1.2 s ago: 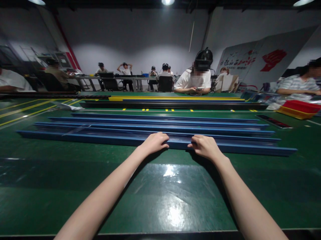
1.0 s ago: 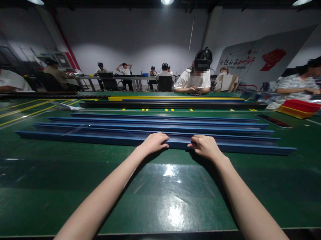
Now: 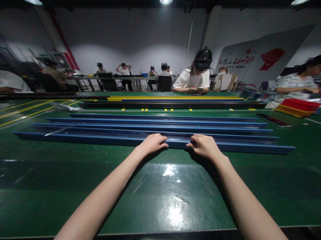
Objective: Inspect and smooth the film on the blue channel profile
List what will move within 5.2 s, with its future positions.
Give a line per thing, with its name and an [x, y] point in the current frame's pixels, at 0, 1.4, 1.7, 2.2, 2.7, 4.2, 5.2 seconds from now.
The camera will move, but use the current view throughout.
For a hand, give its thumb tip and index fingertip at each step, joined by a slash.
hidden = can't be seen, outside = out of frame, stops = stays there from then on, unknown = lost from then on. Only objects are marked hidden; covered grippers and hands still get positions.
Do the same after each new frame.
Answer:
long blue channel profile with clear film: [157, 141] [158, 141] [158, 141] [158, 141] [159, 141] [167, 140] [168, 140]
right hand: [188, 144]/[193, 145] [187, 145]/[189, 144] [181, 145]/[183, 143] [182, 144]/[184, 144] [182, 144]/[184, 145] [190, 142]/[192, 144] [180, 142]/[183, 142]

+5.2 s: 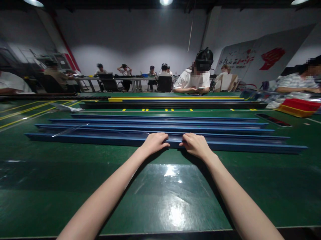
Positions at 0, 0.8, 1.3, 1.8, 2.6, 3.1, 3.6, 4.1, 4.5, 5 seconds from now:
long blue channel profile with clear film: [169, 141] [180, 141] [180, 141] [185, 141] stops
right hand: [181, 143]/[184, 143] [187, 144]/[192, 143] [184, 142]/[188, 143] [188, 143]/[192, 144] [185, 145]/[184, 141] [187, 145]/[183, 142] [185, 145]/[182, 139] [186, 145]/[184, 141] stops

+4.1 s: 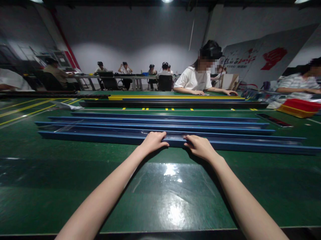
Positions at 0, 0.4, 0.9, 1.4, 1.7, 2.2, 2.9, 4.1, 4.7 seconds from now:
long blue channel profile with clear film: [186, 141] [185, 141] [185, 141] [186, 141] [185, 141] [186, 141] [186, 141] [198, 142] [198, 142]
right hand: [186, 144]/[184, 140] [186, 143]/[185, 141] [186, 143]/[185, 141] [186, 144]/[186, 142] [186, 144]/[186, 141] [186, 144]/[186, 141] [180, 142]/[182, 143] [191, 142]/[193, 143] [181, 141]/[185, 142]

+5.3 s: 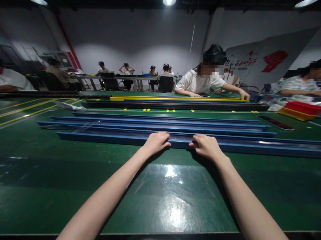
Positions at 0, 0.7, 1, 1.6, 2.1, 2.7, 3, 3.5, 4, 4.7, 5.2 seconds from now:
right hand: [191, 143]/[195, 145] [187, 144]/[189, 144] [185, 144]/[188, 144] [185, 144]/[189, 144] [185, 144]/[189, 144] [185, 144]/[189, 144] [184, 144]/[185, 144] [185, 144]/[182, 143] [185, 144]/[185, 145] [185, 144]/[180, 139] [185, 144]/[181, 139]

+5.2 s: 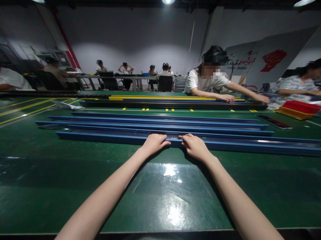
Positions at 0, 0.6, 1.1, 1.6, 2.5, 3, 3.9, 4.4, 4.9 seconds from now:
long blue channel profile with clear film: [207, 143] [206, 142] [206, 143] [206, 142] [206, 143] [207, 142] [209, 142] [220, 143] [220, 143]
right hand: [184, 143]/[179, 138] [183, 144]/[183, 143] [183, 143]/[183, 144] [184, 144]/[183, 144] [183, 144]/[182, 142] [183, 144]/[181, 140] [180, 142]/[182, 143] [192, 142]/[193, 144] [186, 143]/[190, 143]

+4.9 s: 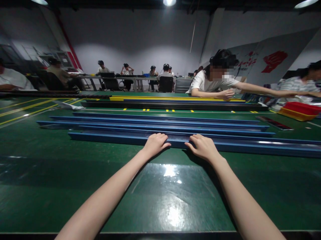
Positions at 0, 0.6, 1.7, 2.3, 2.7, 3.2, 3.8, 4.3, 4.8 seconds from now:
long blue channel profile with clear film: [221, 144] [220, 144] [229, 145] stops
right hand: [186, 143]/[190, 144] [180, 142]/[184, 143] [188, 144]/[191, 144] [182, 145]/[181, 142] [182, 144]/[180, 140] stops

